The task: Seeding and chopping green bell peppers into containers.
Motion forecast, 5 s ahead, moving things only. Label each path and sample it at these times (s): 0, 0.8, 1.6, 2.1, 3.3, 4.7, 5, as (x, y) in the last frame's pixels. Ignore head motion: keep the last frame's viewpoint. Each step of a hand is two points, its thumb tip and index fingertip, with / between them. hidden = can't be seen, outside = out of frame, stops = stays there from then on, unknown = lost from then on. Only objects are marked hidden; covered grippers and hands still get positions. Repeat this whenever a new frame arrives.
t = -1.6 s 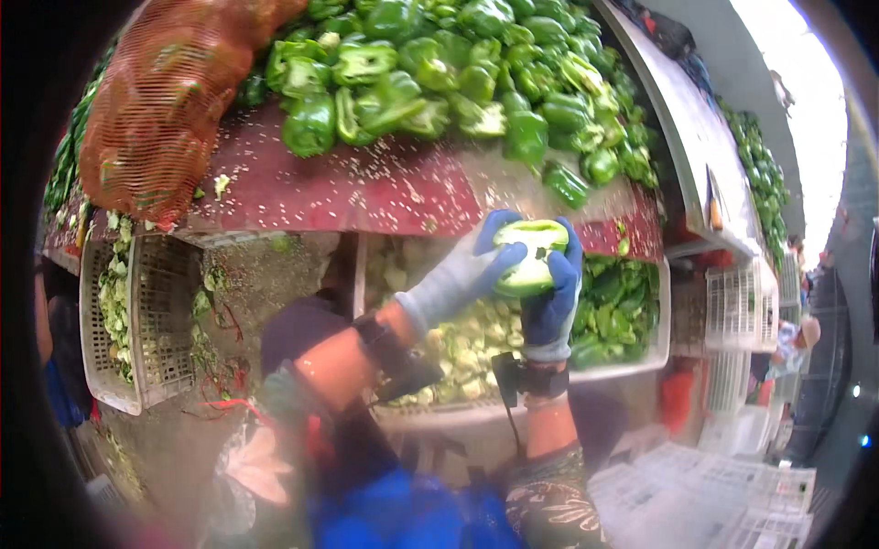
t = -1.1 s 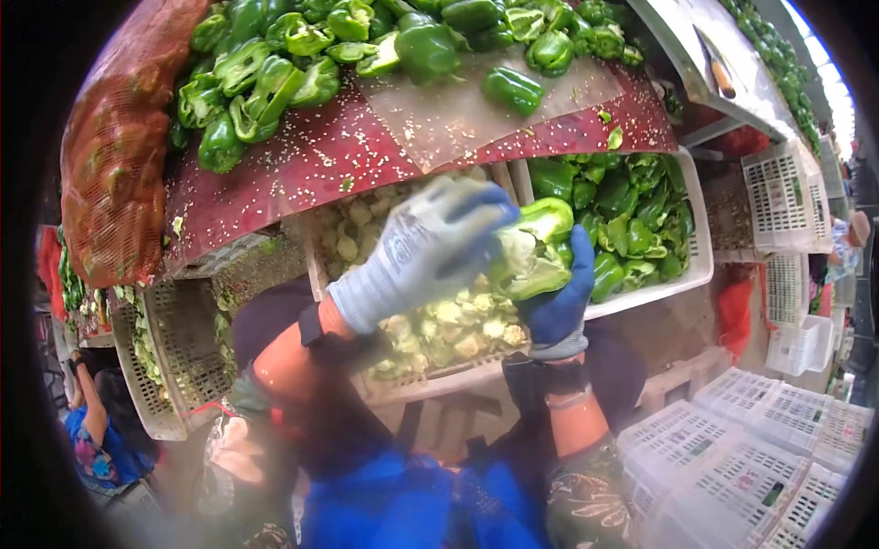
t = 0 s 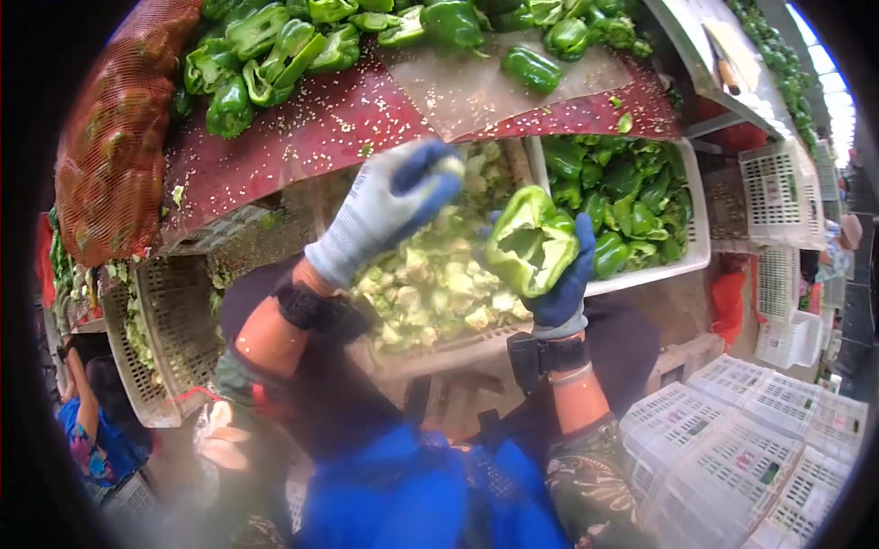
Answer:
large green pepper half: (532, 242) (535, 222) hidden hidden hidden hidden hidden
oblong green pepper half: (530, 69) (530, 69) (530, 69) (569, 66) (524, 251) hidden hidden
green pepper half: (567, 37) (567, 37) (567, 37) (567, 37) (567, 37) (567, 37) (586, 33)
left hand: (456, 180)/(452, 160) (475, 215)/(471, 204) (495, 266)/(491, 243) (462, 201)/(449, 171) (419, 196)/(409, 175) (500, 275)/(499, 246) (491, 269)/(487, 240)
right hand: (588, 216)/(525, 196) (507, 231)/(550, 189) (696, 222)/(708, 216) (554, 72)/(567, 59) (584, 232)/(543, 199) (686, 173)/(701, 163) (564, 30)/(596, 26)

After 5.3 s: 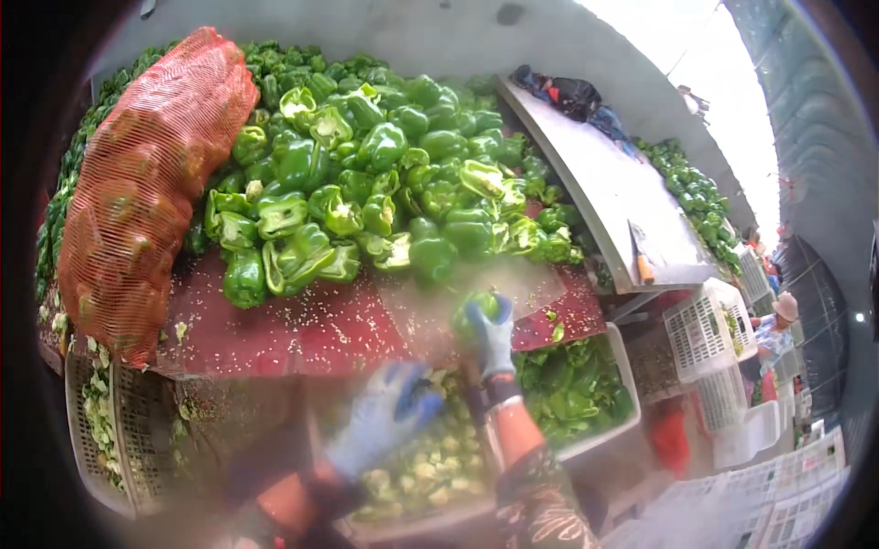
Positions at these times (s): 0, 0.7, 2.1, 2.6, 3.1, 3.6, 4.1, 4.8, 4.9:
green pepper half: (477, 314) (480, 428) (492, 455) (434, 441) (425, 442) (438, 432) hidden hidden hidden
left hand: (434, 401)/(422, 364) (473, 437)/(473, 400) (473, 459)/(474, 420) (417, 449)/(425, 420) (416, 445)/(412, 439) (417, 431)/(421, 428) (465, 457)/(464, 408) (440, 469)/(436, 433) (448, 472)/(442, 439)
right hand: (470, 304)/(488, 293) (490, 429)/(485, 407) (518, 426)/(489, 404) (438, 440)/(443, 421) (435, 426)/(438, 413) (438, 443)/(444, 420) (465, 435)/(455, 413) (465, 460)/(455, 448) (480, 467)/(464, 457)

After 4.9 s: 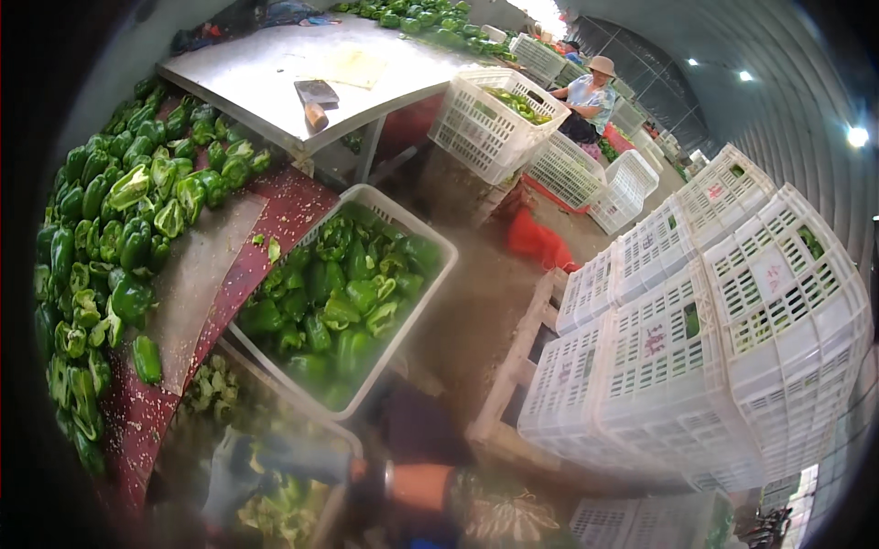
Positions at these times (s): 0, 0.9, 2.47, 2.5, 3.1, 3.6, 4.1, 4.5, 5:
green pepper half: hidden (276, 441) (257, 431) (251, 428) (166, 310) (193, 324) (368, 261) hidden hidden
left hand: (279, 473)/(253, 445) (208, 430)/(207, 415) (244, 440)/(225, 417) (241, 439)/(226, 418) (162, 438)/(137, 421) (164, 441)/(154, 425) (230, 434)/(223, 419) (249, 437)/(242, 424) (225, 448)/(211, 429)
right hand: (264, 465)/(266, 455) (270, 396)/(251, 410) (251, 382)/(230, 386) (248, 387)/(230, 385) (171, 320)/(160, 280) (204, 333)/(185, 291) (367, 259)/(377, 242) (383, 256)/(392, 227) (290, 231)/(285, 212)

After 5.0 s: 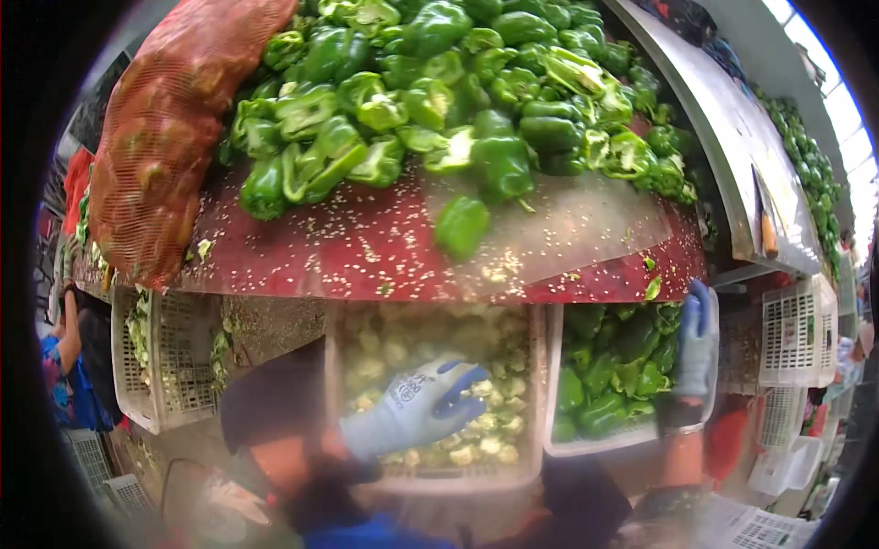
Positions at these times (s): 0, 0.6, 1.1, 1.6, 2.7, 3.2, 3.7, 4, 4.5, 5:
small green pepper half: (461, 226) (468, 274) (502, 428) (483, 459) hidden hidden hidden hidden hidden hidden
large green pepper half with stem: (503, 166) (503, 166) (503, 166) (503, 166) (503, 166) (499, 163) (503, 368) (493, 413) (485, 397) (482, 399)
left hand: (480, 405)/(484, 373) (393, 296)/(396, 269) (493, 430)/(510, 379) (473, 412)/(484, 390) (488, 400)/(496, 372) (486, 394)/(492, 357) (454, 401)/(454, 346) (463, 432)/(466, 393) (468, 422)/(457, 396) (476, 431)/(475, 388)
right hand: (688, 301)/(695, 280) (501, 259)/(506, 232) (542, 408)/(515, 359) (508, 437)/(529, 410) (715, 351)/(725, 333) (478, 185)/(521, 130) (560, 364)/(519, 327) (508, 428)/(506, 375) (495, 402)/(504, 365) (480, 410)/(501, 372)

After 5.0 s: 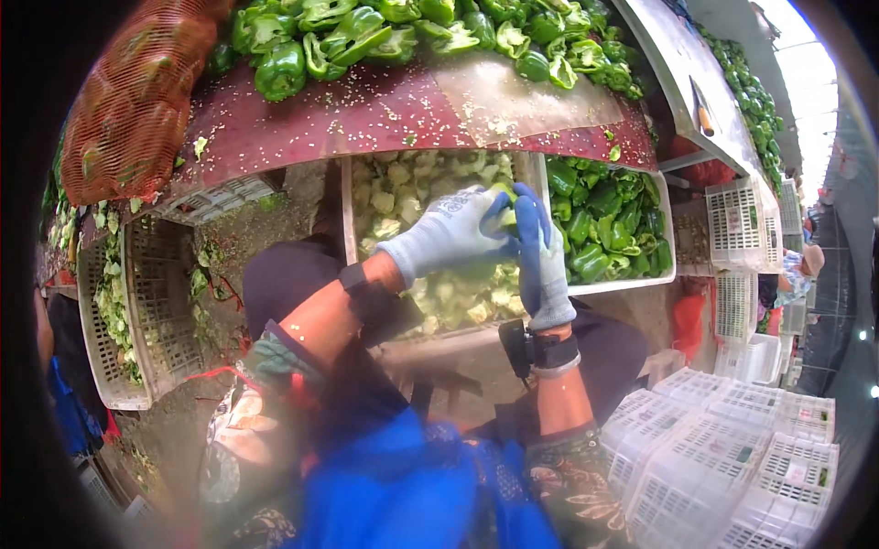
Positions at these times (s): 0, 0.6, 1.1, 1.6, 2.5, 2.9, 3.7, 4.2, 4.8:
large green pepper half with stem: (511, 210) (515, 238) (547, 241) hidden hidden hidden hidden hidden hidden
whole green bell pepper: (533, 27) (533, 27) (533, 27) (533, 27) (533, 27) (533, 27) (511, 246) (509, 219) (505, 201)
torn green pepper piece: hidden hidden (488, 194) (496, 214) (477, 211) hidden hidden hidden hidden
left hand: (510, 241)/(499, 207) (509, 257)/(509, 228) (492, 184)/(501, 178) (496, 205)/(502, 192) (473, 181)/(476, 187) (478, 209)/(470, 190) (511, 274)/(514, 202) (506, 253)/(512, 170) (538, 231)/(514, 157)
right hand: (523, 203)/(521, 186) (529, 233)/(512, 214) (556, 231)/(568, 213) (610, 266)/(630, 250) (488, 236)/(493, 214) (521, 256)/(534, 227) (546, 236)/(505, 218) (551, 188)/(514, 183) (552, 182)/(514, 166)

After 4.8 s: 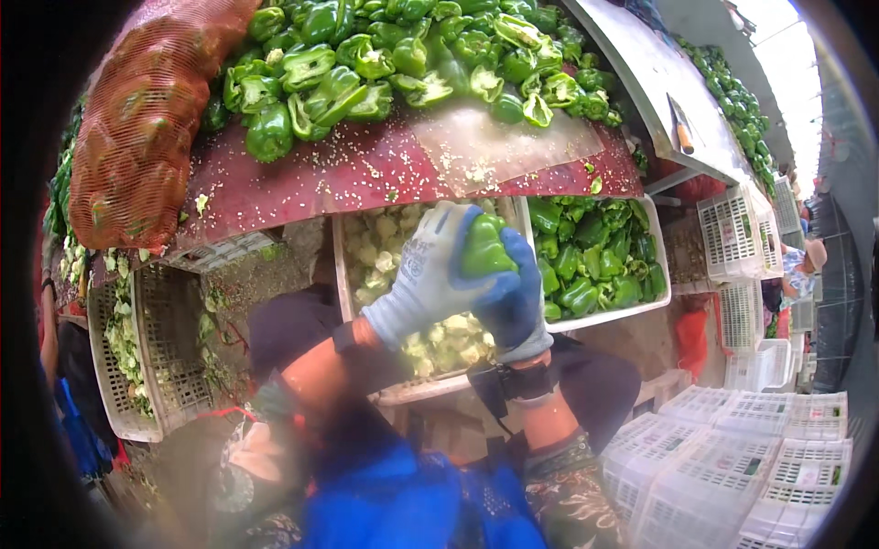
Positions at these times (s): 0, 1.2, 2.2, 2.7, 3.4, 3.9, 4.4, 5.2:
whole green bell pepper: (485, 248) (420, 164) (442, 160) (426, 159) (419, 134) (485, 201) (496, 270) (499, 249)
cleaver with wooden handle: (680, 125) (687, 115) (477, 127) (440, 155) (680, 121) stops
left hand: (506, 281)/(477, 213) (401, 150)/(384, 142) (427, 146)/(409, 149) (428, 147)/(403, 132) (427, 137)/(415, 111) (462, 217)/(472, 164) (476, 283)/(488, 237) (491, 252)/(486, 230)
right hand: (516, 233)/(479, 221) (692, 128)/(686, 132) (505, 122)/(509, 139) (453, 190)/(463, 166) (681, 134)/(685, 126) (493, 209)/(489, 189) (504, 281)/(501, 248) (509, 257)/(508, 244)

